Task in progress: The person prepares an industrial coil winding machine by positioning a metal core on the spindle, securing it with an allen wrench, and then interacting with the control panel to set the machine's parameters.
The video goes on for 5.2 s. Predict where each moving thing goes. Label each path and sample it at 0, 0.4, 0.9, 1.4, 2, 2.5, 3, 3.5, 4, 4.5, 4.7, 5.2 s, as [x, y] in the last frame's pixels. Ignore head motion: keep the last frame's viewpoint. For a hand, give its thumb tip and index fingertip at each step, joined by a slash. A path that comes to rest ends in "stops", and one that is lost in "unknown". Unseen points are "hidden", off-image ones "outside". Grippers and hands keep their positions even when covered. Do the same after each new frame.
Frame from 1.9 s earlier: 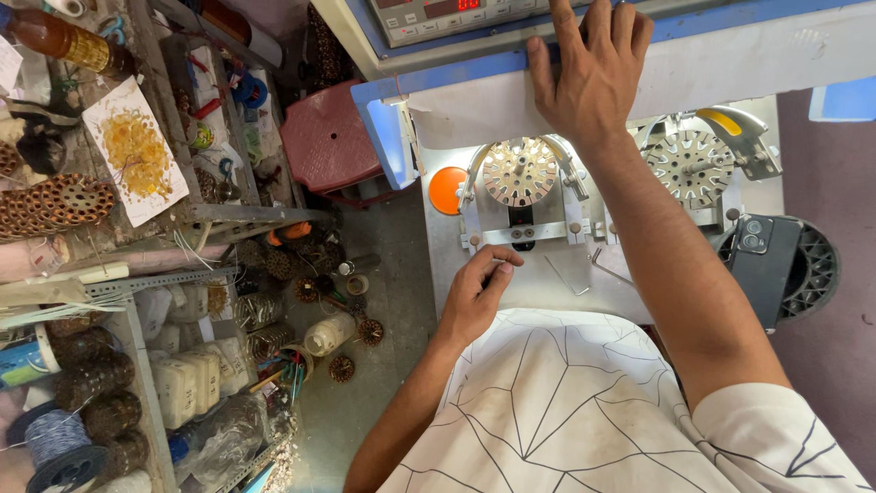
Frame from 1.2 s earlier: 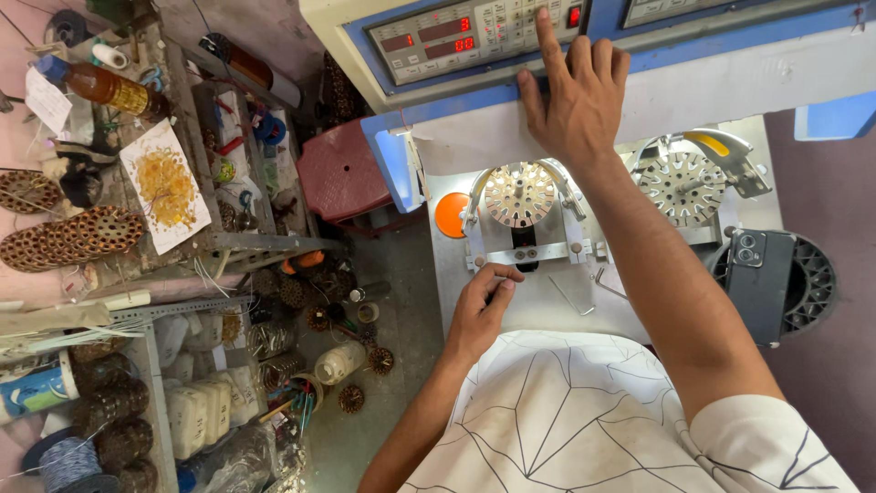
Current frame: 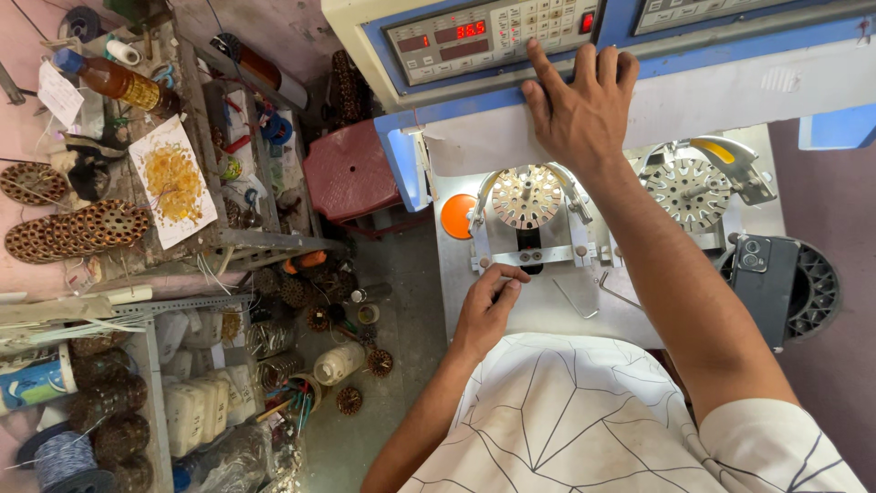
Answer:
left hand: [517, 284]/[525, 281] [520, 284]/[528, 283] [517, 282]/[526, 281] [502, 276]/[509, 278] [508, 277]/[514, 278] [514, 261]/[521, 261] [521, 273]/[528, 275] [513, 321]/[515, 319] [488, 340]/[480, 327] [490, 348]/[471, 327] [490, 344]/[472, 327] [483, 336]/[473, 328]
right hand: [532, 82]/[535, 44] [529, 89]/[538, 51] [532, 77]/[556, 35] [537, 83]/[563, 42] [537, 75]/[568, 24] [542, 74]/[570, 26] [553, 110]/[565, 67] [553, 267]/[548, 266] [538, 316]/[532, 302] [545, 329]/[538, 320] [551, 317]/[545, 310] [550, 304]/[547, 299]

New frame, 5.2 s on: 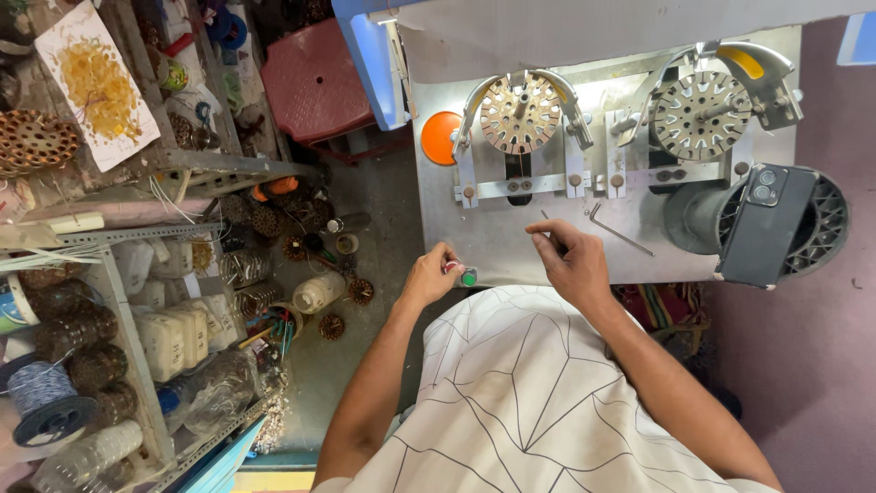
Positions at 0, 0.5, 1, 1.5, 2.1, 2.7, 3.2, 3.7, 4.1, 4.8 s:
left hand: [461, 268]/[450, 259] [461, 274]/[451, 264] [480, 237]/[473, 229] [516, 199]/[524, 198] [511, 250]/[512, 248] [375, 250]/[378, 249] [361, 243]/[364, 238] [355, 251]/[357, 244] [353, 255]/[355, 246] [373, 265]/[374, 251]
right hand: [537, 236]/[533, 231] [539, 250]/[534, 242] [544, 245]/[536, 234] [542, 210]/[530, 206] [517, 147]/[518, 140] [524, 112]/[525, 114] [530, 96]/[534, 100] [508, 96]/[513, 96] [518, 115]/[522, 117] [527, 70]/[529, 72]

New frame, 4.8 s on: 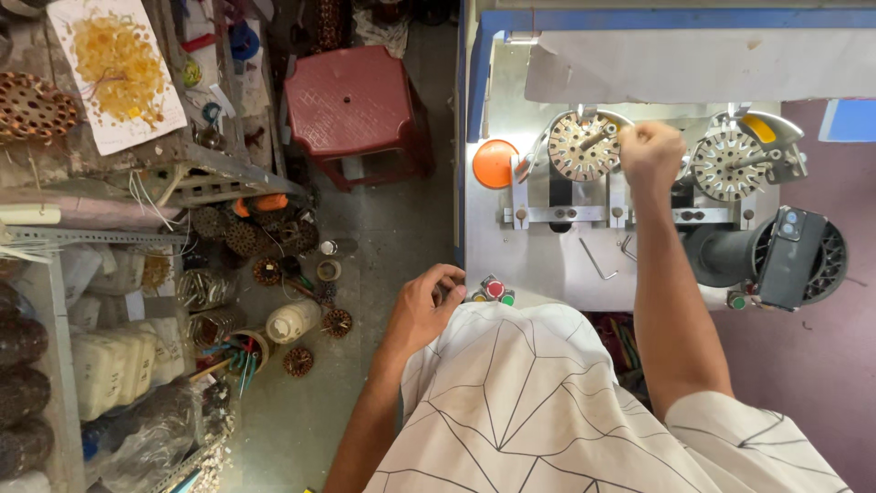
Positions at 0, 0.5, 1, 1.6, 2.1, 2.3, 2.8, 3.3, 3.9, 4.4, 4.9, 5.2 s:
small silver allen wrench: [593, 260] [593, 260] [589, 255] [571, 225] [571, 222] [568, 235] [580, 231] [589, 232] [580, 233] [573, 234] stops
left hand: [462, 291]/[459, 277] [531, 287]/[528, 274] [590, 234]/[586, 232] [553, 180]/[556, 182] [557, 185]/[559, 181] [561, 192]/[562, 188] [575, 190]/[575, 188] [581, 191]/[577, 191] [572, 195]/[564, 195] [568, 191]/[562, 194] [566, 180]/[565, 184] [569, 185]/[571, 187]
right hand: [622, 126]/[619, 128] [622, 165]/[622, 167] [590, 261]/[591, 264] [574, 225]/[577, 219] [571, 225]/[571, 219] [571, 233]/[572, 229] [591, 223]/[584, 227] [594, 219]/[582, 225] [580, 235]/[578, 243] [577, 218]/[572, 228] [575, 221]/[579, 226] [578, 219]/[568, 226]

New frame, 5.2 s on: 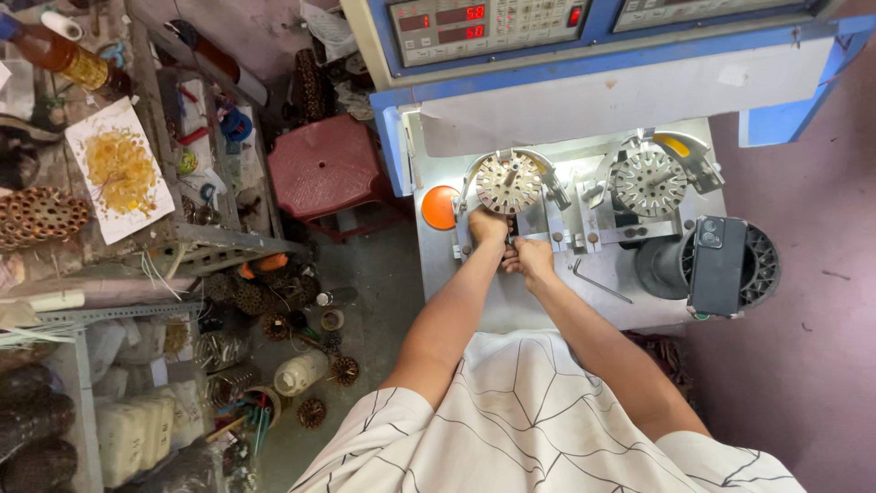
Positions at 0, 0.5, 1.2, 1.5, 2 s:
small silver allen wrench: [511, 248] [533, 265] [534, 255] hidden hidden
left hand: [502, 206]/[504, 208] [497, 253]/[493, 246] [303, 316]/[303, 311] [266, 324]/[268, 320] [311, 245]/[314, 243]
right hand: [515, 237]/[507, 245] [549, 277]/[548, 279] [539, 271]/[551, 298] [422, 237]/[439, 264] [341, 82]/[358, 105]

